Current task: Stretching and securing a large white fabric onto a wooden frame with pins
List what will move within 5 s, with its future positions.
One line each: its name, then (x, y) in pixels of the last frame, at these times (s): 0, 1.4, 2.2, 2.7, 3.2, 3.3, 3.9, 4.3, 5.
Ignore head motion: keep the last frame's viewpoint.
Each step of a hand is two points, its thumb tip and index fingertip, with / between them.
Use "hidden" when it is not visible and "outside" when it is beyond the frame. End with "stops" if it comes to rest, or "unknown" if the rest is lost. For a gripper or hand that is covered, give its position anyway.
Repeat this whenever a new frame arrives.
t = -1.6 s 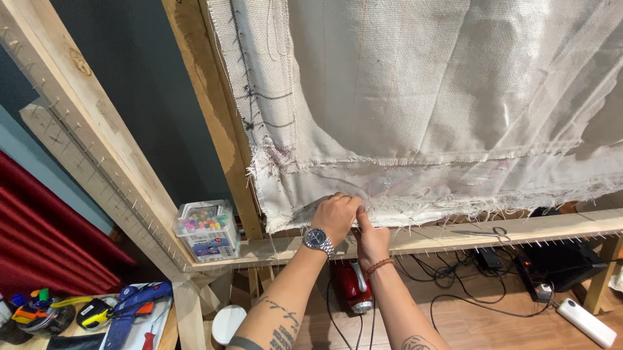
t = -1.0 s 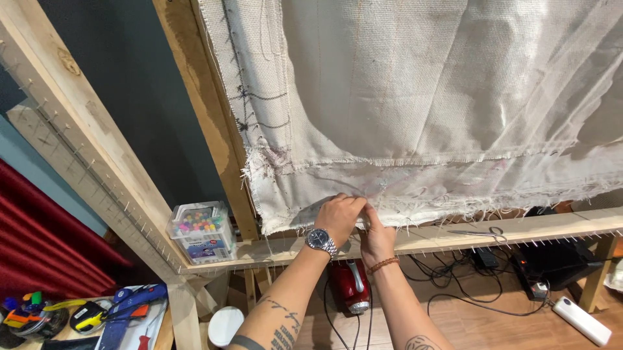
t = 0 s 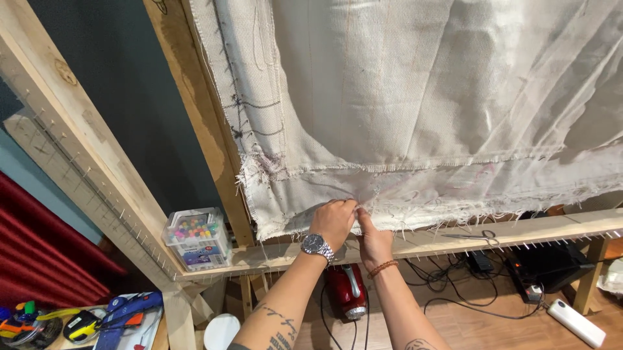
large white fabric: (419, 107) (457, 57) (469, 38) (460, 61) (451, 75) (449, 75) (459, 78) (472, 78) outside
left hand: (352, 213)/(354, 210) (347, 213)/(367, 182) (373, 156)/(374, 105) (364, 174)/(356, 135) (262, 216)/(246, 211) (265, 217)/(244, 210) (261, 240)/(266, 234) (287, 262)/(278, 245) (215, 59)/(232, 63)
right hand: (354, 211)/(369, 220) (372, 209)/(378, 211) (383, 209)/(383, 213) (382, 211)/(383, 214) (379, 217)/(378, 216) (378, 219)/(378, 216) (387, 220)/(374, 214) (395, 247)/(383, 237) (306, 170)/(310, 194)

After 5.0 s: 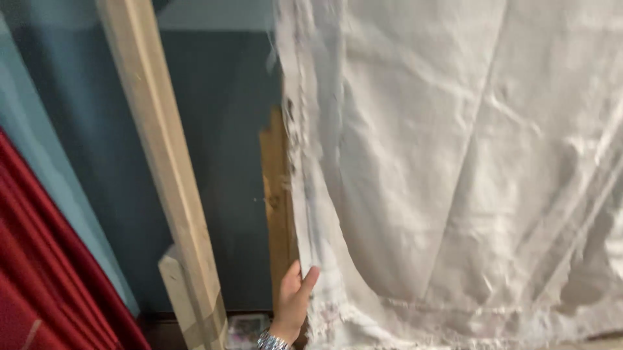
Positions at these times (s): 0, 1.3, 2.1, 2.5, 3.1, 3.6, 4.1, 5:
large white fabric: (462, 170) (535, 111) (569, 91) (585, 85) (586, 74) (572, 82) (515, 73) (515, 73)
left hand: (317, 266)/(320, 259) (330, 103)/(270, 115) (338, 85)/(287, 103) (351, 17)/(302, 29) outside outside unknown
right hand: (356, 320)/(355, 334) outside outside outside outside outside outside unknown

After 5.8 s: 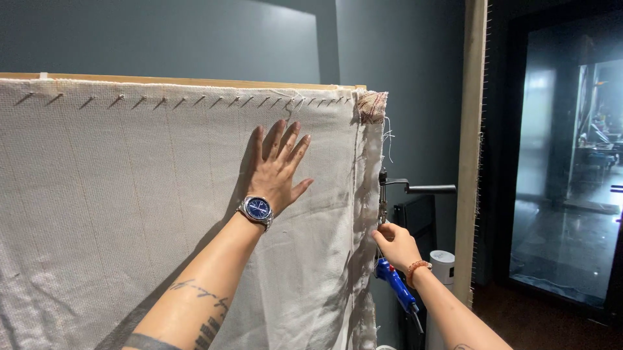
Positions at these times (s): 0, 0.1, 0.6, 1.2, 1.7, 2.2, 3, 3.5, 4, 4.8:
large white fabric: (180, 228) (177, 228) (181, 226) (180, 228) (187, 226) (175, 242) (174, 252) (174, 263) (162, 298) (158, 348)
left hand: (314, 179)/(309, 136) (317, 176)/(313, 133) (355, 163)/(354, 121) (364, 172)/(376, 138) (369, 173)/(375, 137) (368, 174)/(375, 144) (368, 174)/(372, 145) (373, 179)/(379, 152) (356, 263)/(357, 234) outside
right hand: (370, 233)/(376, 229) (372, 227)/(375, 226) (387, 229)/(382, 232) (382, 242)/(377, 247) (394, 242)/(386, 250) (371, 309)/(374, 318) outside outside outside outside

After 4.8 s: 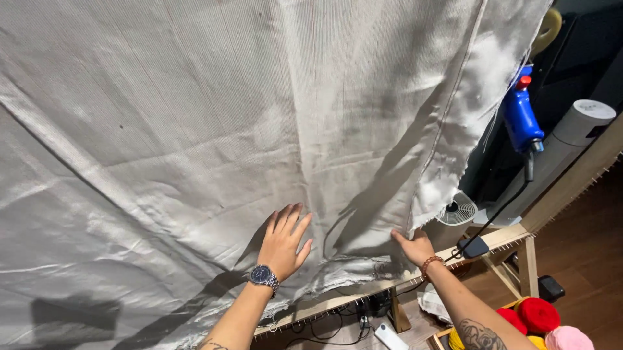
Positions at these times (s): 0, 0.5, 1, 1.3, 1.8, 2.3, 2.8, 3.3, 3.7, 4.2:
large white fabric: (234, 136) (263, 182) (282, 219) (285, 233) (285, 247) (289, 251) (296, 230) (294, 227) (293, 228) (290, 232)
left hand: (311, 239)/(312, 213) (320, 273)/(317, 276) (340, 289)/(336, 289) (358, 288)/(357, 284) (350, 277)/(349, 276) (369, 282)/(363, 280) (382, 274)/(376, 277) stops
right hand: (384, 238)/(405, 243) (392, 272)/(398, 266) (396, 270)/(397, 270) (382, 279)/(384, 273) (370, 285)/(377, 293) (385, 282)/(387, 286) (390, 274)/(390, 277) (390, 271)/(390, 274) (387, 267)/(385, 268) (384, 270)/(385, 269)

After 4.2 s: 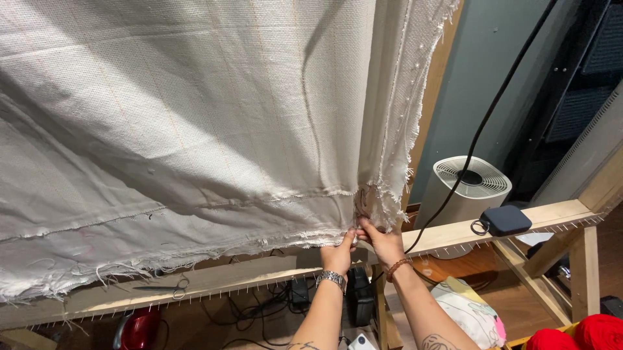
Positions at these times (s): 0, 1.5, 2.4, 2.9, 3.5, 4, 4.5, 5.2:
large white fabric: (209, 131) (214, 131) (217, 137) (219, 141) (217, 142) (216, 142) (217, 141) (222, 142)
left hand: (355, 235)/(349, 241) (363, 221)/(359, 228) (360, 219)/(358, 231) (352, 220)/(349, 233) (348, 221)/(341, 238) (344, 228)/(337, 242) (348, 222)/(346, 239) (343, 226)/(343, 240)
right hand: (358, 220)/(362, 223) (364, 219)/(366, 225) (368, 214)/(373, 222) (361, 215)/(367, 219) (346, 224)/(373, 223) (351, 219)/(357, 233) (349, 218)/(354, 231) (337, 217)/(342, 225)

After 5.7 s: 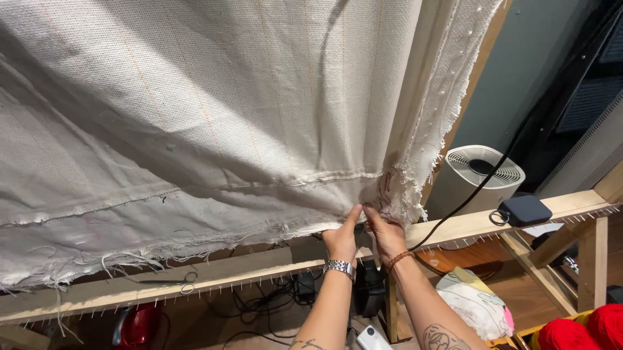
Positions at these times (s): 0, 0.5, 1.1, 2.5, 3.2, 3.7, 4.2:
large white fabric: (229, 122) (226, 115) (218, 113) (216, 103) (214, 113) (218, 113) (213, 116)
left hand: (364, 215)/(347, 222) (358, 214)/(349, 229) (358, 208)/(346, 226) (341, 209)/(331, 236) (330, 217)/(333, 230) (327, 214)/(327, 233) (316, 215)/(299, 232)
right hand: (363, 209)/(367, 222) (364, 209)/(370, 224) (357, 210)/(373, 222) (346, 208)/(348, 214) (343, 208)/(345, 222) (335, 211)/(349, 222) (320, 216)/(336, 215)

